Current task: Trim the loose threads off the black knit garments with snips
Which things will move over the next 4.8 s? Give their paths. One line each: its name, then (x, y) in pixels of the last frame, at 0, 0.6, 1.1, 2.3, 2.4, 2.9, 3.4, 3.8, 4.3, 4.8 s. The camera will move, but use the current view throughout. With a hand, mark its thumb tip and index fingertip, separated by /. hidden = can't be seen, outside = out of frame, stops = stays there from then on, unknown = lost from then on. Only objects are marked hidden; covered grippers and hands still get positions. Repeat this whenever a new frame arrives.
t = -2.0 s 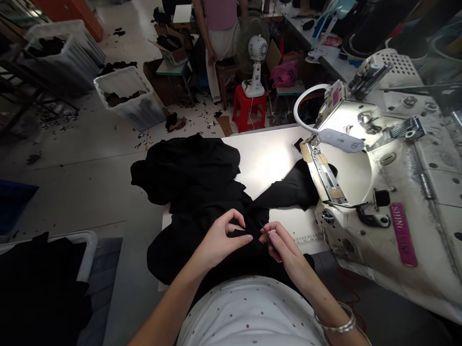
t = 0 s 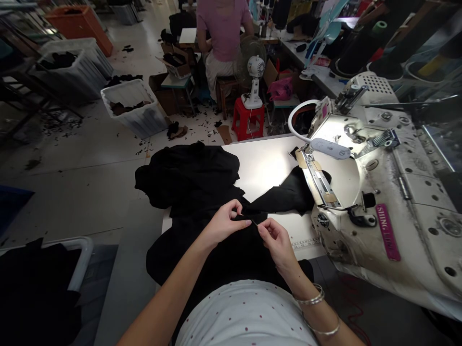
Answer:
thread snips: (257, 226) (255, 229) (253, 224) (255, 223) (255, 225) (252, 226) (256, 223) (261, 228) (273, 229) (272, 227)
left hand: (253, 222)/(239, 217) (246, 223)/(246, 227) (250, 224)/(249, 229) (250, 227)/(249, 230) (250, 226)/(248, 229) (252, 229)/(247, 234) (252, 230)/(251, 234) (252, 227)/(250, 230) (236, 206)/(228, 208) (242, 223)/(241, 219)
right hand: (257, 224)/(260, 233) (257, 229)/(257, 237) (253, 223)/(252, 228) (256, 222)/(255, 228) (256, 225)/(255, 230) (252, 225)/(252, 229) (256, 223)/(255, 228) (250, 230)/(254, 229) (256, 237)/(261, 235) (255, 234)/(259, 233)

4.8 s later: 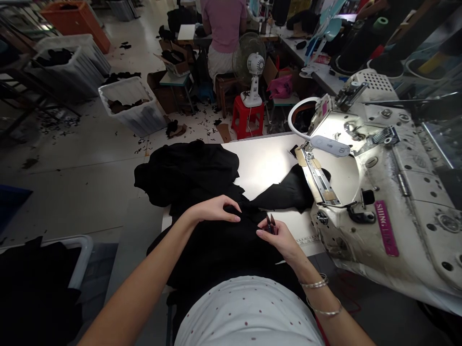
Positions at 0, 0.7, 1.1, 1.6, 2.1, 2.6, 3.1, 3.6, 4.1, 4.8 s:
thread snips: (271, 225) (249, 212) (248, 212) (250, 211) (266, 218) (253, 208) (246, 210) (246, 211) (259, 222) (285, 246)
left hand: (242, 221)/(241, 217) (245, 215)/(245, 218) (246, 215)/(245, 219) (246, 216)/(248, 219) (239, 194)/(234, 211) (244, 218)/(240, 219) (244, 215)/(243, 217) (244, 215)/(243, 217) (241, 207)/(234, 213) (261, 200)/(262, 205)
right hand: (254, 231)/(259, 231) (248, 213)/(248, 215) (246, 213)/(247, 215) (250, 211)/(250, 215) (250, 224)/(257, 226) (256, 207)/(253, 214) (246, 211)/(246, 215) (247, 209)/(248, 215) (247, 228)/(253, 227) (268, 256)/(268, 250)

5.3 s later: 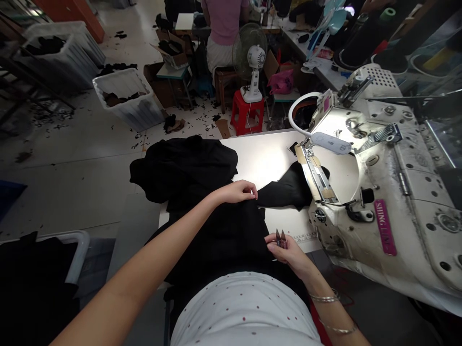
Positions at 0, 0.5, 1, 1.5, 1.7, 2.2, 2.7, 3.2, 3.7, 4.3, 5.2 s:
thread snips: (282, 240) (279, 234) (277, 235) (250, 202) (252, 202) (252, 212) (267, 225) (257, 215) (248, 219) (255, 215) (273, 223)
black knit garment: (224, 238) (223, 239) (215, 239) (209, 236) (210, 237) (216, 238) (218, 238) (218, 240) (218, 242) (219, 238) (218, 231)
left hand: (255, 197)/(256, 201) (244, 197)/(247, 204) (252, 215)/(257, 212) (258, 264)/(264, 258) (254, 244)/(258, 248) (236, 200)/(240, 198) (242, 203)/(242, 208) (243, 212)/(241, 214) (243, 220)/(241, 220) (242, 210)/(238, 210) (218, 187)/(216, 184)
right hand: (267, 245)/(264, 243) (267, 237)/(262, 238) (266, 236)/(268, 242) (240, 203)/(246, 208) (241, 205)/(244, 209) (244, 214)/(249, 214) (254, 226)/(255, 226) (255, 217)/(252, 222) (245, 215)/(249, 226) (245, 220)/(250, 222) (265, 222)/(259, 224)

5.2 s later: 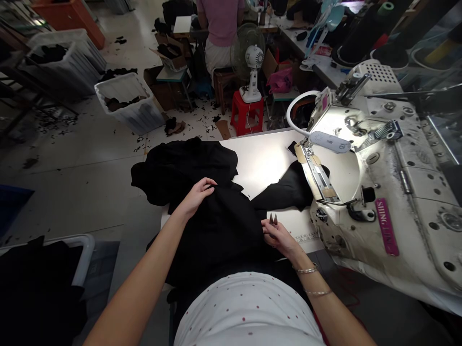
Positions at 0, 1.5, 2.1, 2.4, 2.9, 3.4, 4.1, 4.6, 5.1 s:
thread snips: (274, 224) (267, 232) (276, 229) (275, 218) (254, 210) (254, 213) (248, 222) (244, 219) (246, 218)
black knit garment: (218, 233) (220, 238) (222, 234) (221, 236) (220, 237) (219, 238) (218, 244) stops
left hand: (218, 189)/(215, 186) (245, 200)/(245, 200) (244, 191)/(238, 195) (242, 193)/(237, 198) (242, 206)/(241, 207) (243, 207)/(241, 210) (238, 218)/(240, 222) (240, 217)/(243, 221) (241, 215)/(243, 219)
right hand: (265, 223)/(260, 225) (258, 239)/(251, 226) (265, 234)/(259, 231) (264, 218)/(263, 218) (255, 207)/(247, 210) (243, 215)/(245, 216) (249, 220)/(247, 225) (247, 219)/(248, 226) (248, 217)/(251, 225)

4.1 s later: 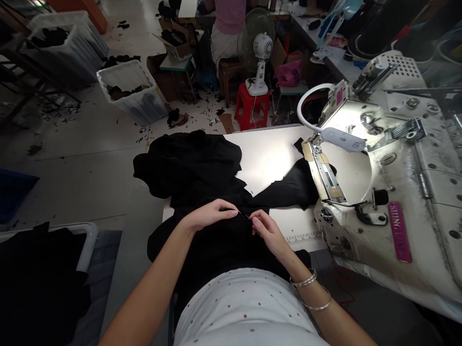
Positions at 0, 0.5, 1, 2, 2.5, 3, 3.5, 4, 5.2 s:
thread snips: (251, 219) (248, 216) (249, 215) (269, 214) (279, 218) (282, 222) (282, 223) (286, 233) (265, 241)
black knit garment: (220, 240) (220, 241) (220, 240) (220, 241) (220, 233) (219, 230) (219, 231) (216, 237) (211, 229)
left hand: (241, 214)/(243, 219) (244, 214)/(246, 217) (245, 212)/(247, 216) (246, 208)/(231, 219) (233, 201)/(226, 201) (226, 202)/(220, 198) (229, 186)/(223, 192) (250, 223)/(257, 211) (260, 199)/(255, 202)
right hand: (253, 217)/(250, 222) (251, 216)/(251, 223) (252, 214)/(254, 222) (255, 218)/(260, 225) (268, 221)/(271, 226) (272, 224)/(274, 229) (271, 226)/(273, 228) (272, 237)/(278, 237) (253, 232)/(249, 233)

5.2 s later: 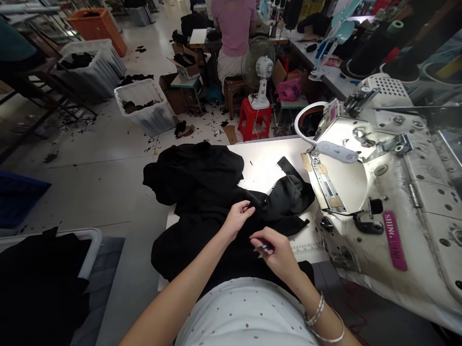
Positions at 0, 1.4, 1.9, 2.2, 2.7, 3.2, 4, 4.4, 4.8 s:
thread snips: (265, 248) (296, 217) (278, 219) (264, 224) (265, 223) (267, 221) (260, 232) stops
black knit garment: (213, 235) (218, 233) (225, 248) (223, 247) (223, 249) stops
left hand: (260, 207)/(256, 210) (199, 209)/(201, 180) (259, 230)/(259, 234) (254, 224)/(255, 226) (253, 223)/(255, 225) (251, 223)/(251, 233) (253, 232)/(253, 236) stops
right hand: (254, 239)/(249, 240) (280, 216)/(281, 221) (265, 218)/(261, 223) (269, 224)/(267, 233) (267, 225)/(265, 230) (262, 226)/(257, 227) (260, 233)/(261, 235) stops

